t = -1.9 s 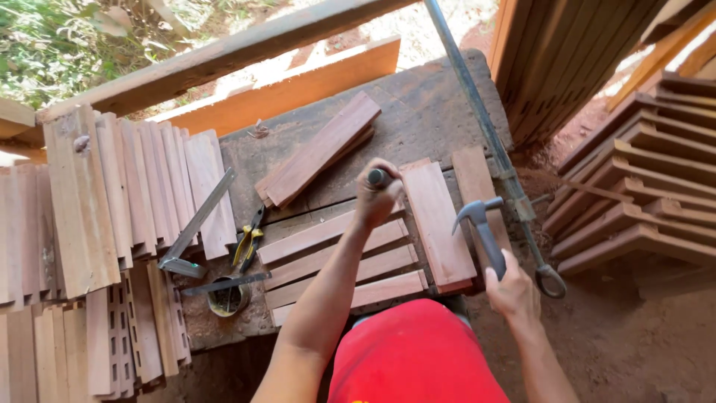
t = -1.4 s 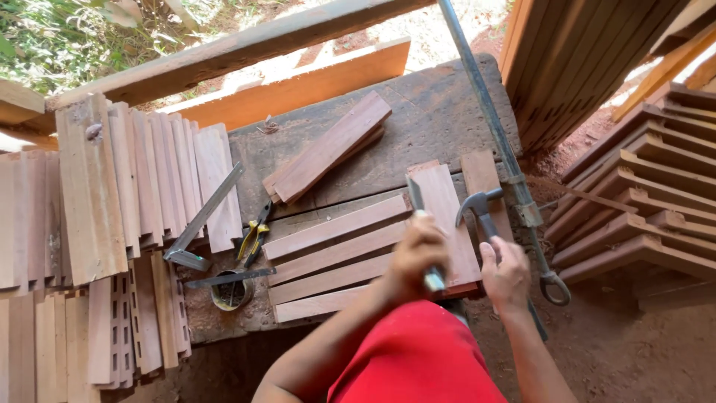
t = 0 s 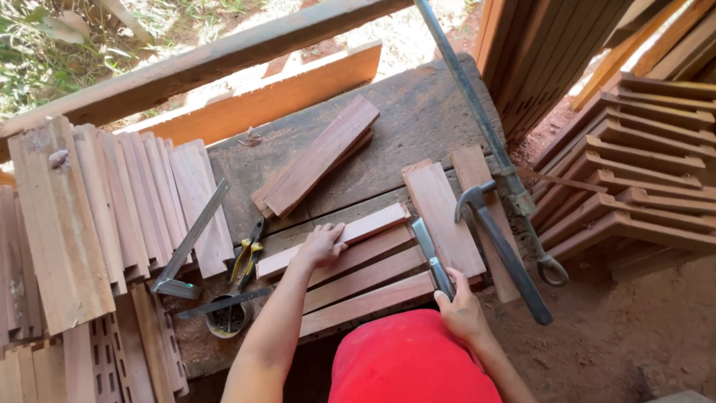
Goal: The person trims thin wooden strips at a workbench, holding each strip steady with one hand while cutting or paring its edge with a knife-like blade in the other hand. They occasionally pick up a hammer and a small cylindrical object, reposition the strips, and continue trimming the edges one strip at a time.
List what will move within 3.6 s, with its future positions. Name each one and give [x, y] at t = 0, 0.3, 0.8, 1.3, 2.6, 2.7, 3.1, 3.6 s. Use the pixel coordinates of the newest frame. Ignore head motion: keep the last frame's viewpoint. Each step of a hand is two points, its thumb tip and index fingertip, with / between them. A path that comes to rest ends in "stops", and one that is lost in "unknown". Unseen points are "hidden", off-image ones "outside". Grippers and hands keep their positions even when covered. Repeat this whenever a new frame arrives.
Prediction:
flat chisel blade with black handle: [432, 257] [425, 248] [422, 244] [420, 240] [413, 215] [428, 204] [492, 255] [493, 260]
thin wooden strip: [333, 240] [332, 239] [331, 236] [329, 235] [332, 236] [332, 234] [337, 229] [339, 221]
left hand: [343, 245]/[343, 226] [347, 243]/[343, 222] [355, 241]/[341, 219] [355, 240]/[342, 220] [354, 238]/[345, 220] [352, 238]/[343, 219] [345, 233]/[341, 216] [344, 221]/[344, 211]
right hand: [440, 295]/[448, 269] [435, 283]/[441, 263] [434, 281]/[438, 258] [431, 273]/[435, 254] [425, 241]/[428, 220] [436, 244]/[442, 219] [486, 297]/[496, 272] [487, 300]/[497, 279]

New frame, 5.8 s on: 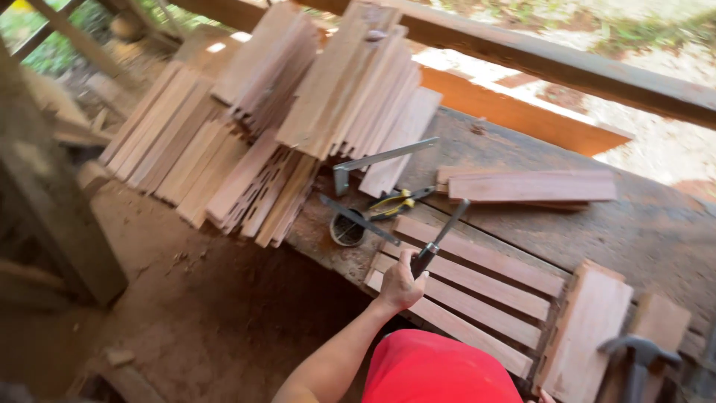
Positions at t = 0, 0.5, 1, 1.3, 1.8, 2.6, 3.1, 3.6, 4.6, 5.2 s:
flat chisel blade with black handle: [435, 243] [316, 237] [322, 223] [316, 215] stops
thin wooden strip: [450, 322] [450, 322] [450, 322] [450, 322] [439, 308] [443, 306] [453, 313] [442, 302] stops
left hand: [428, 274]/[417, 257] [327, 257]/[317, 256] [326, 246]/[312, 235] [350, 257]/[345, 243] [430, 320]/[440, 302] [420, 311]/[435, 296] [422, 302]/[433, 289] [432, 312]/[441, 295] [424, 318]/[435, 304] [424, 309]/[441, 292]

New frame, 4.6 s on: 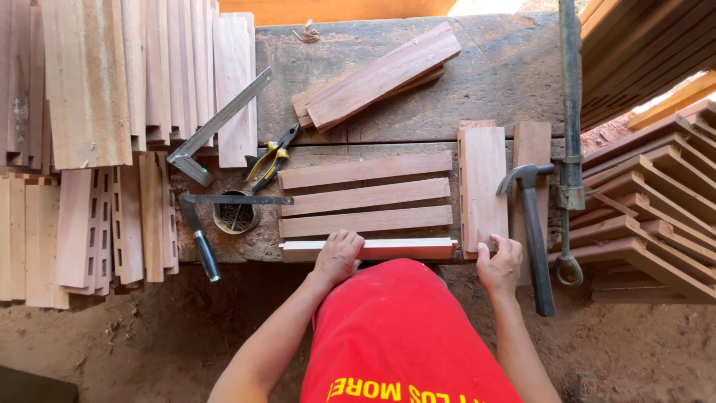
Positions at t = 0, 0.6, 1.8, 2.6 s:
left hand: [359, 262]/[360, 244] [353, 255]/[358, 233] [359, 255]/[368, 233] [387, 253]/[390, 229]
right hand: [479, 246]/[491, 235] [437, 311]/[445, 302] [466, 260]/[489, 241] [463, 245]/[495, 216]

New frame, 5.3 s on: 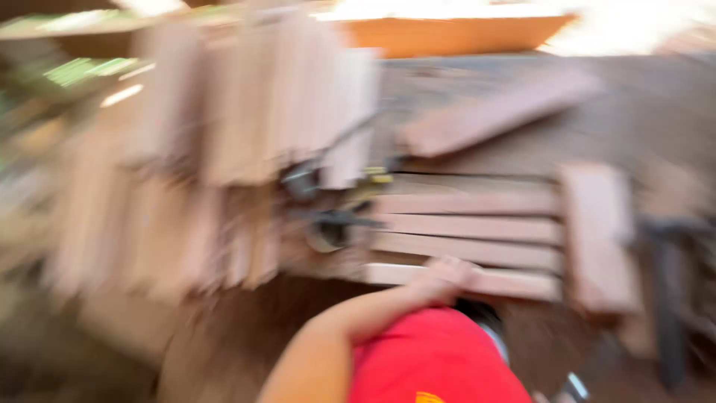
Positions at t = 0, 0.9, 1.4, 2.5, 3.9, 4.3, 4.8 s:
flat chisel blade with black handle: [580, 383] [484, 348] [488, 351] [521, 377] [506, 366] [528, 376] outside
thin wooden strip: [463, 281] [445, 293] [448, 293] [445, 295] [438, 297] [444, 291] [440, 291]
left hand: [458, 287]/[474, 273] [486, 315]/[504, 298] [489, 313]/[505, 299] [487, 315]/[504, 290] [483, 310]/[508, 294] [483, 309]/[509, 295] [444, 302]/[461, 280]
right hand: [562, 402]/[558, 395] [483, 355]/[494, 342] [496, 353]/[500, 340] outside/[526, 398] [482, 383]/[506, 371] [500, 402]/[529, 392] outside

